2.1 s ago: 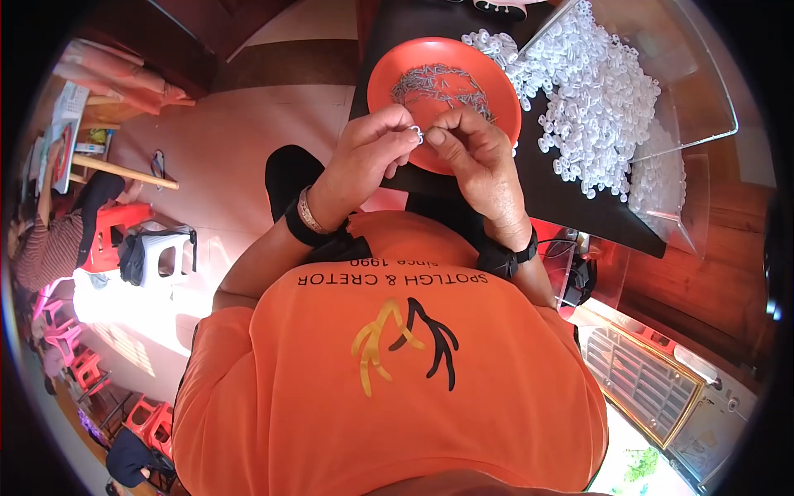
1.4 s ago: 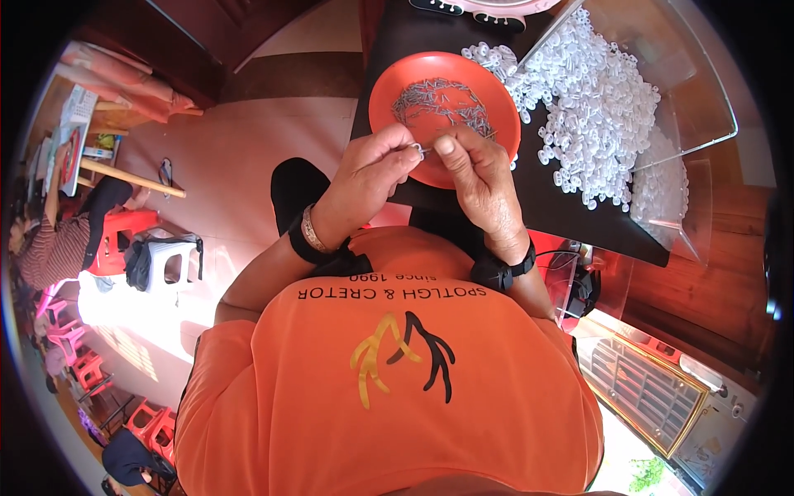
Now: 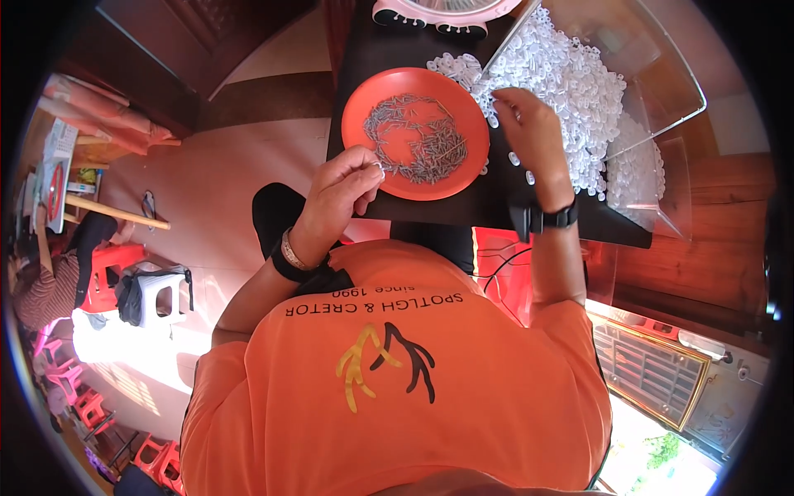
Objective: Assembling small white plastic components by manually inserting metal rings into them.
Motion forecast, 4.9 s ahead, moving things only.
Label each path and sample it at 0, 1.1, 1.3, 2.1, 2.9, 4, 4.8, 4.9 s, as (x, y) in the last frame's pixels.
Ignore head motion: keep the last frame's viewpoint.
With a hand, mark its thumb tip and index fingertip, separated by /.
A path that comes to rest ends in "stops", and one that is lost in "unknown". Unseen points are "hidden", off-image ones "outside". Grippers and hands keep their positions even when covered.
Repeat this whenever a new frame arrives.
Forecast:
white plastic shell half: (380, 166) (369, 161) (363, 161) hidden (382, 144) (364, 147) (368, 148) (373, 149)
small metal pin: (387, 169) (376, 163) (370, 163) hidden (389, 142) (371, 141) (372, 142) (378, 144)
white plastic shell half: hidden hidden hidden (496, 101) (465, 110) (376, 144) (389, 151) (393, 146)
left hand: (377, 169)/(378, 180) (366, 164)/(369, 177) (360, 163)/(363, 177) unknown
right hand: (501, 103)/(499, 95) (501, 97)/(498, 94) (502, 97)/(497, 94) (501, 104)/(498, 98) (472, 107)/(467, 100) (385, 147)/(376, 140) (389, 166)/(384, 144) (398, 156)/(395, 150)

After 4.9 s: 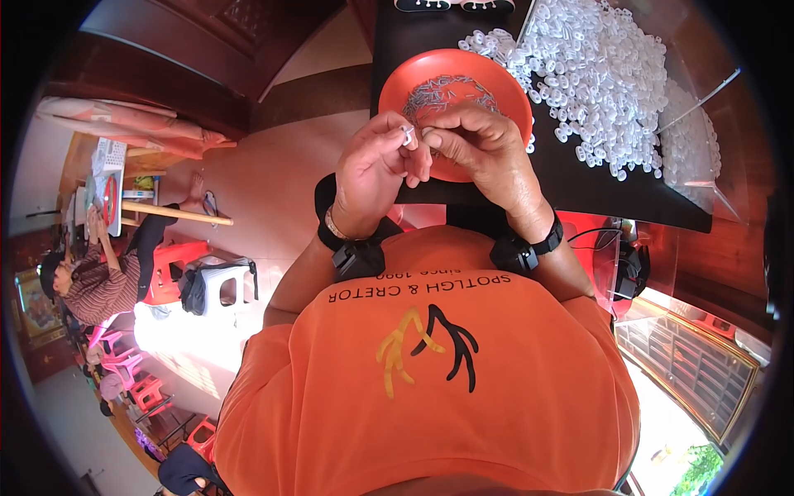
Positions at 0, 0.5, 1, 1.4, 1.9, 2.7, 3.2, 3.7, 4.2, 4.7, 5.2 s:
white plastic shell half: (407, 134) (407, 120) (417, 126) (417, 126) (421, 128) hidden hidden (428, 141) (426, 148) (429, 153) (428, 157)
white plastic shell half: (429, 129) (442, 109) (429, 111) (427, 114) (428, 121) (432, 127) (430, 128) (428, 128) (430, 133) (429, 145) (429, 154)
left hand: (393, 126)/(406, 142) (402, 120)/(409, 131) (413, 128)/(418, 140) (414, 128)/(417, 140) (421, 126)/(423, 144) (418, 122)/(433, 133) (419, 130)/(432, 136) (418, 124)/(428, 138) (421, 135)/(431, 147) (413, 137)/(416, 162) (410, 143)/(416, 165)
right hand: (434, 138)/(431, 132) (452, 113)/(438, 101) (443, 119)/(433, 103) (438, 124)/(430, 109) (434, 135)/(430, 119) (436, 146)/(435, 117) (435, 144)/(430, 120) (432, 150)/(427, 119) (433, 146)/(428, 125) (421, 165)/(426, 143) (422, 168)/(425, 149)

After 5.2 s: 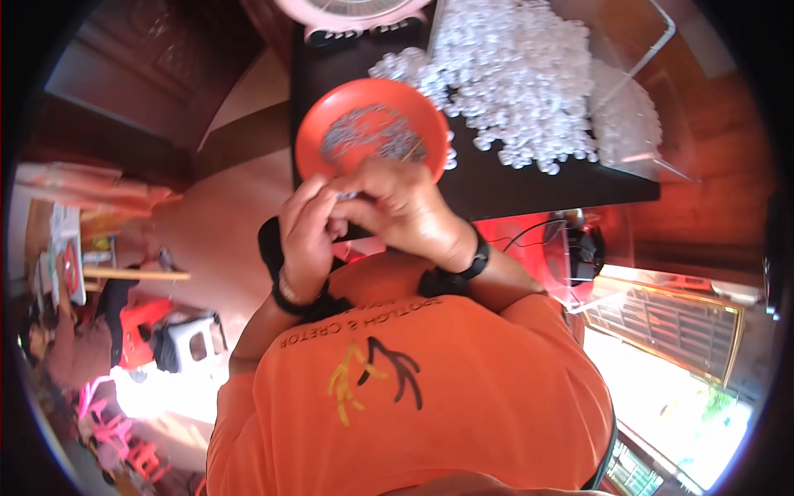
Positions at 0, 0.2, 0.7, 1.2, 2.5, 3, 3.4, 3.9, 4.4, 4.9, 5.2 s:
white plastic shell half: hidden hidden hidden hidden (363, 187) (341, 184) (333, 191) (335, 185) (353, 174) stops
small metal pin: hidden hidden hidden hidden hidden hidden hidden (379, 132) (367, 169) (361, 173) (361, 175)
left hand: (327, 185)/(337, 206) (326, 188)/(338, 207) (314, 179)/(331, 193) (324, 185)/(339, 200) (353, 180)/(364, 188) (338, 186)/(342, 197) (330, 191)/(335, 202) (330, 185)/(336, 194) (345, 173)/(353, 187) stops
right hand: (341, 209)/(340, 191) (343, 216)/(343, 192) (645, 74)/(649, 60) (478, 118)/(486, 116) (372, 201)/(366, 175) (382, 114)/(381, 108) (374, 114)/(377, 106) (382, 121)/(381, 115) (373, 159)/(370, 166) (364, 163)/(365, 174) (362, 167)/(367, 181)

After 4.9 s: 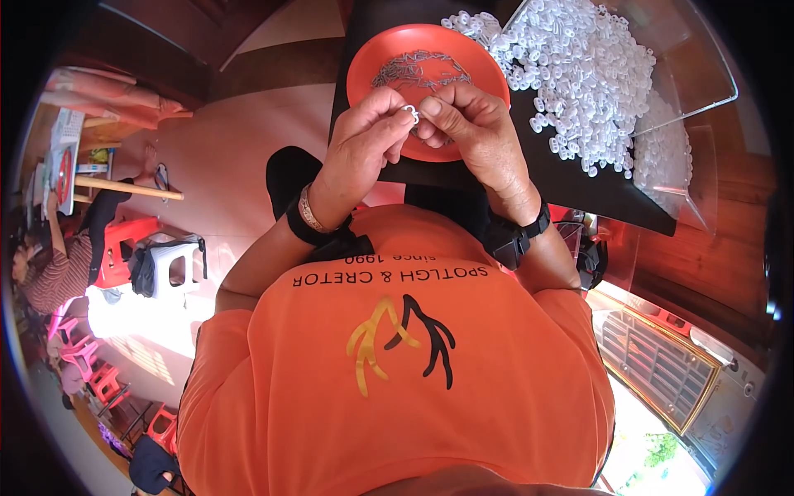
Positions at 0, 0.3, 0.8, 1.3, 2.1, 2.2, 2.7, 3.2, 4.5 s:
white plastic shell half: hidden hidden hidden hidden hidden hidden (514, 77) (472, 83) (421, 103)
left hand: (405, 111)/(405, 130) (406, 113)/(407, 130) (408, 114)/(407, 131) (409, 116)/(408, 132) (419, 119)/(413, 138) (406, 112)/(404, 129) (401, 111)/(402, 129) (405, 103)/(411, 120) (400, 106)/(400, 122)
right hand: (427, 103)/(423, 116) (424, 106)/(422, 122) (426, 103)/(423, 122) (424, 104)/(423, 123) (429, 113)/(427, 121) (474, 84)/(468, 86) (510, 77)/(518, 71) (479, 92)/(471, 76) (432, 102)/(422, 93)

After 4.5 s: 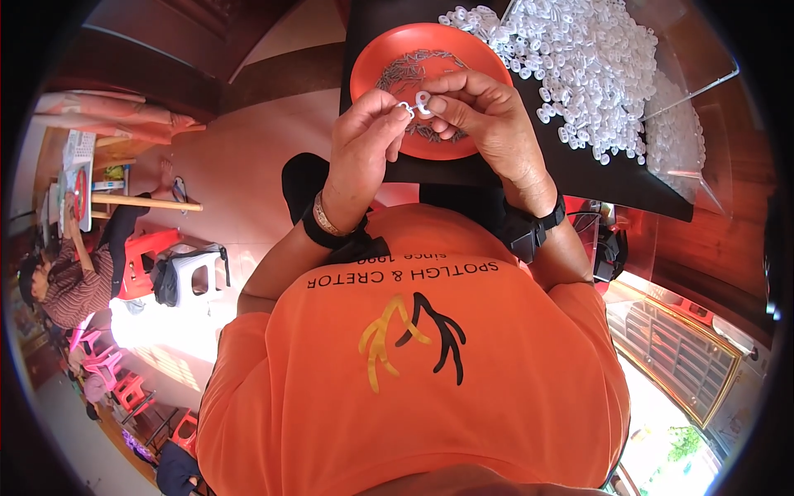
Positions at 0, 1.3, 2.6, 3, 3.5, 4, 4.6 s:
white plastic shell half: (406, 109) (405, 114) (410, 123) (414, 117) (411, 124) (421, 121) hidden
white plastic shell half: (423, 103) (424, 107) (416, 112) (415, 108) (411, 117) (421, 116) hidden
left hand: (402, 108)/(404, 123) (403, 112)/(402, 129) (406, 105)/(416, 119) (396, 104)/(412, 114) (391, 109)/(402, 134) (385, 109)/(404, 125) (385, 111)/(404, 127)
right hand: (433, 101)/(423, 93) (434, 106)/(425, 97) (414, 135)/(410, 100) (408, 129)/(412, 101) (402, 133)/(404, 111) (417, 133)/(421, 109) (642, 78)/(645, 68)

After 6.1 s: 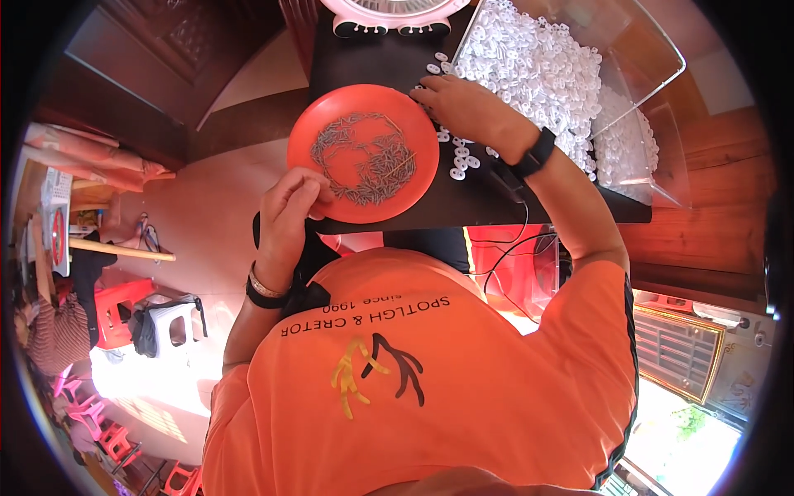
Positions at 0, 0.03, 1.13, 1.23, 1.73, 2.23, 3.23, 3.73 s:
white plastic shell half: hidden hidden hidden hidden hidden (361, 179) (296, 167) (319, 168)
left hand: (312, 181)/(327, 185) (311, 180)/(327, 185) (332, 182)/(346, 188) (332, 183)/(348, 187) (362, 165)/(383, 177) (353, 170)/(367, 181) (295, 173)/(308, 187) (317, 173)/(330, 187)
right hand: (433, 105)/(419, 91) (438, 107)/(423, 94) (448, 103)/(449, 100) (451, 98)/(452, 95) (393, 174)/(377, 162) (377, 179)/(366, 172) (369, 189)/(360, 185) (381, 161)/(378, 154)

